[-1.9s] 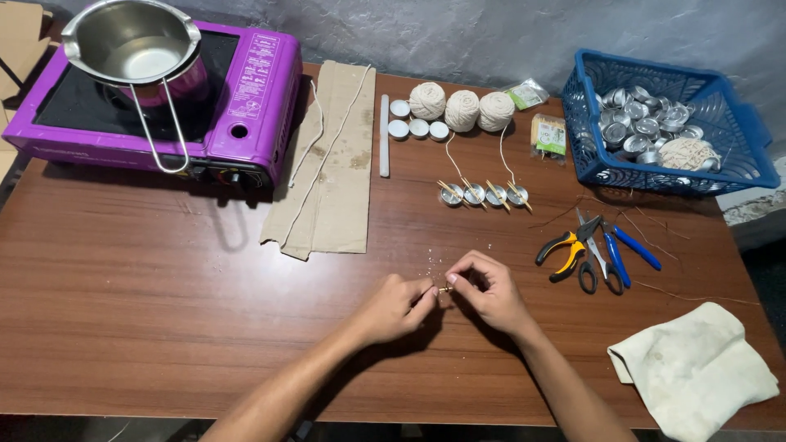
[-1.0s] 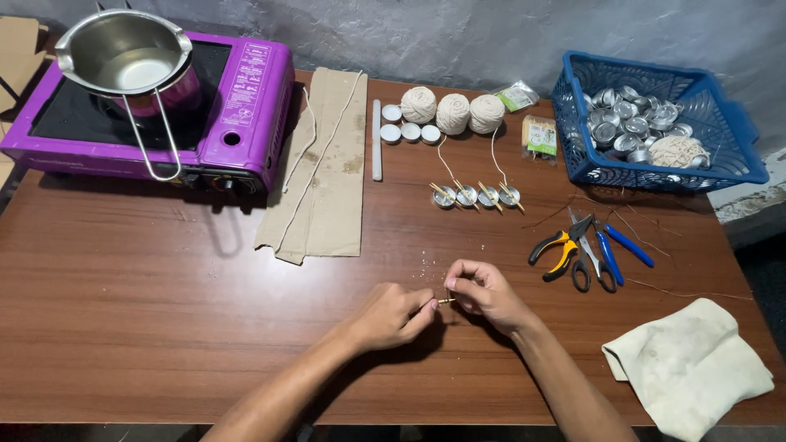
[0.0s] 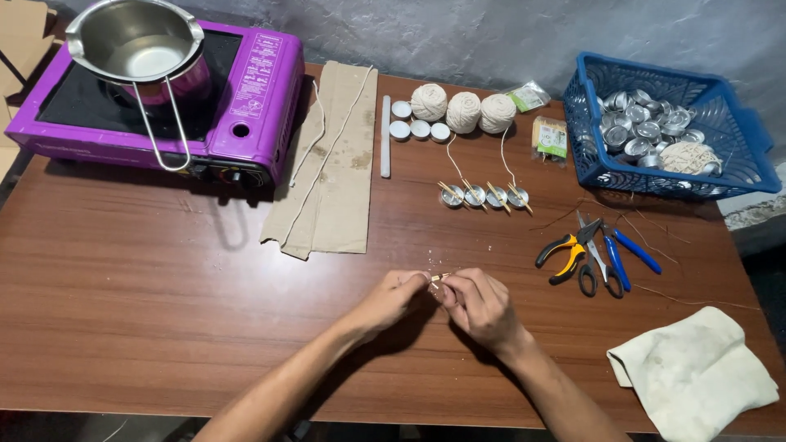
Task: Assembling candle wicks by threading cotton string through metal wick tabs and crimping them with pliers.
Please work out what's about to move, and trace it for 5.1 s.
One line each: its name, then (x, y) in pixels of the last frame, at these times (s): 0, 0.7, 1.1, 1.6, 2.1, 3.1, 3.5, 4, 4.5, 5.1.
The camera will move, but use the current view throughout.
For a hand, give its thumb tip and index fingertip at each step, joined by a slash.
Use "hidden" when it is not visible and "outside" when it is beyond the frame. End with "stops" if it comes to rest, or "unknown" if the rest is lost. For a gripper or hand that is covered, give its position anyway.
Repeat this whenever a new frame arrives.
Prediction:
small wooden stick wick holder with wire: (437, 279) (437, 284) (437, 290) (439, 297) (436, 279) (440, 285) (444, 285) (441, 281) (445, 292) (446, 285)
left hand: (435, 276)/(428, 299) (428, 286)/(415, 305) (425, 289)/(413, 309) (435, 293)/(420, 313) (429, 281)/(411, 302) (435, 292)/(419, 303) stops
right hand: (443, 288)/(443, 281) (448, 282)/(443, 273) (441, 294)/(438, 287) (442, 302)/(442, 295) (455, 287)/(446, 274) (446, 286)/(437, 283) (446, 285)/(440, 289) (450, 281)/(435, 280) (453, 290)/(451, 309) (454, 285)/(446, 298)

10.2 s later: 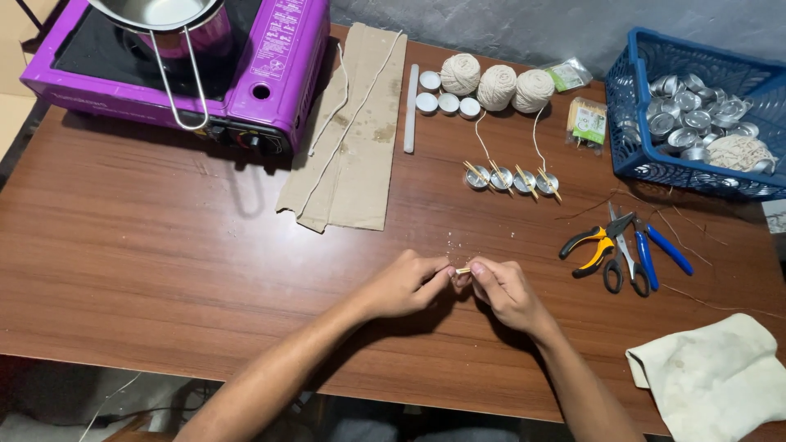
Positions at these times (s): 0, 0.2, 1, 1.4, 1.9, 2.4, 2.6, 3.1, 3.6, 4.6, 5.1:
left hand: (454, 269)/(435, 290) (455, 272)/(436, 290) (455, 264)/(438, 284) (456, 261)/(441, 280) (450, 271)/(439, 283) (453, 271)/(447, 283) (456, 270)/(449, 282) (457, 268)/(446, 285) stops
right hand: (475, 262)/(460, 288) (475, 262)/(461, 289) (468, 259)/(449, 248) (467, 262)/(466, 252) (463, 271)/(463, 258) (462, 271)/(461, 259) (463, 271)/(462, 258) (467, 270)/(464, 261) (465, 271)/(461, 267) (472, 267)/(474, 250) unknown

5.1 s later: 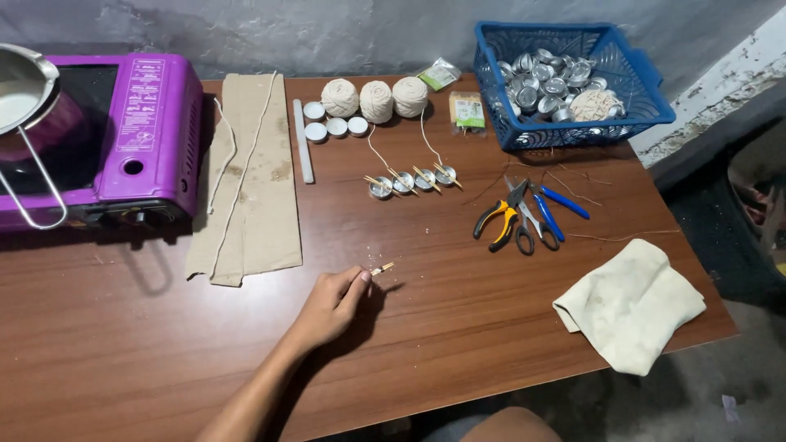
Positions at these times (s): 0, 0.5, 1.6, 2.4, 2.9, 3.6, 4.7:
small wooden stick wick holder with wire: (379, 270) (378, 272) (379, 284) (379, 275) (378, 275) (376, 284) (388, 293)
yellow and black needle-nose pliers: (506, 209) (506, 209) (506, 209) (506, 209) (503, 210) (541, 246) (443, 281)
left hand: (368, 274)/(362, 300) (366, 276)/(361, 299) (377, 289)/(370, 302) (364, 278)/(358, 301) (364, 279)/(360, 301) (367, 286)/(356, 314) (375, 296)/(372, 311)

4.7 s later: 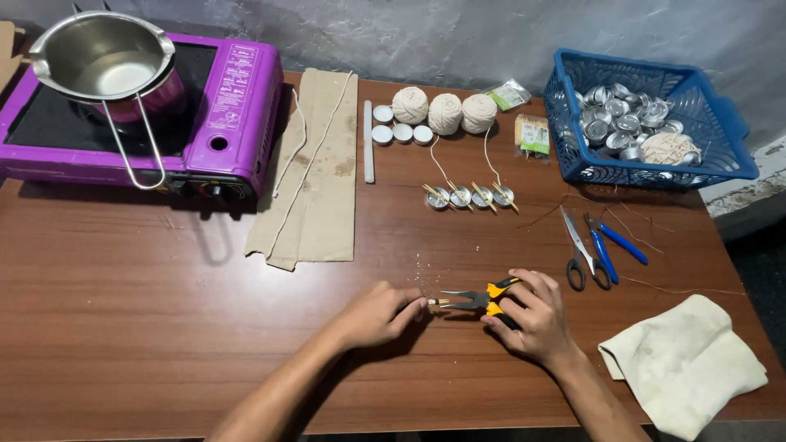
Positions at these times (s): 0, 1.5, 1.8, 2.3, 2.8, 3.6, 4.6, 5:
left hand: (423, 302)/(416, 316) (427, 307)/(420, 324) (428, 309)/(425, 325) stops
right hand: (482, 320)/(502, 312) (480, 322)/(509, 325) (483, 325)/(512, 313) (477, 322)/(493, 289) stops

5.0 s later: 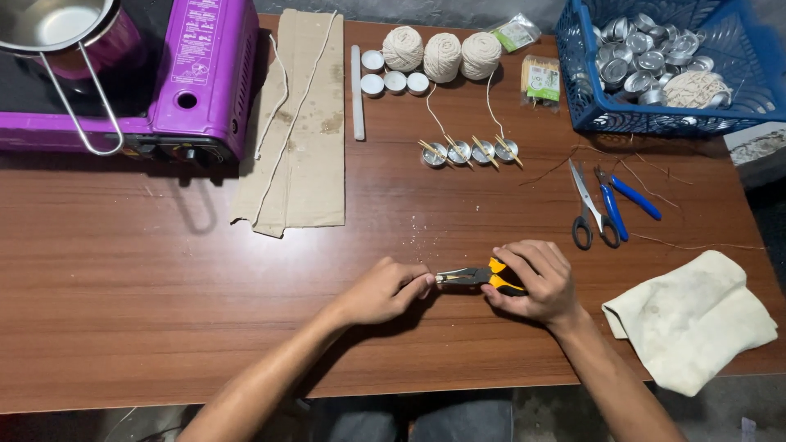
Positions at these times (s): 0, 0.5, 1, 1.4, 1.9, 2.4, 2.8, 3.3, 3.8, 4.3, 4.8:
small wooden stick wick holder with wire: (443, 277) (444, 277) (441, 275) (440, 278) (431, 268) (428, 260) (428, 262) (429, 261) (431, 264) (430, 266) (437, 271)
yellow and black needle-nose pliers: (493, 274) (492, 275) (489, 274) (491, 277) (520, 271) (469, 311) (464, 309) (461, 310) (462, 305) (460, 310) (461, 317)
left hand: (430, 281)/(424, 298) (431, 280)/(425, 297) (428, 276)/(423, 295) (427, 280)/(423, 300) (418, 270)/(404, 293) (415, 267)/(400, 290) (417, 269)/(401, 291) (418, 267)/(409, 290) (420, 271)/(409, 293) (420, 272)/(422, 292) (426, 276)/(430, 295)
right hand: (485, 284)/(495, 254) (482, 284)/(500, 262) (478, 288)/(497, 250) (481, 290)/(509, 290) (513, 294)/(525, 284) (485, 326)/(449, 342) (479, 324)/(468, 355) (476, 325)/(466, 357) (475, 320)/(458, 336) (460, 326)/(452, 316) (455, 350)/(450, 335)

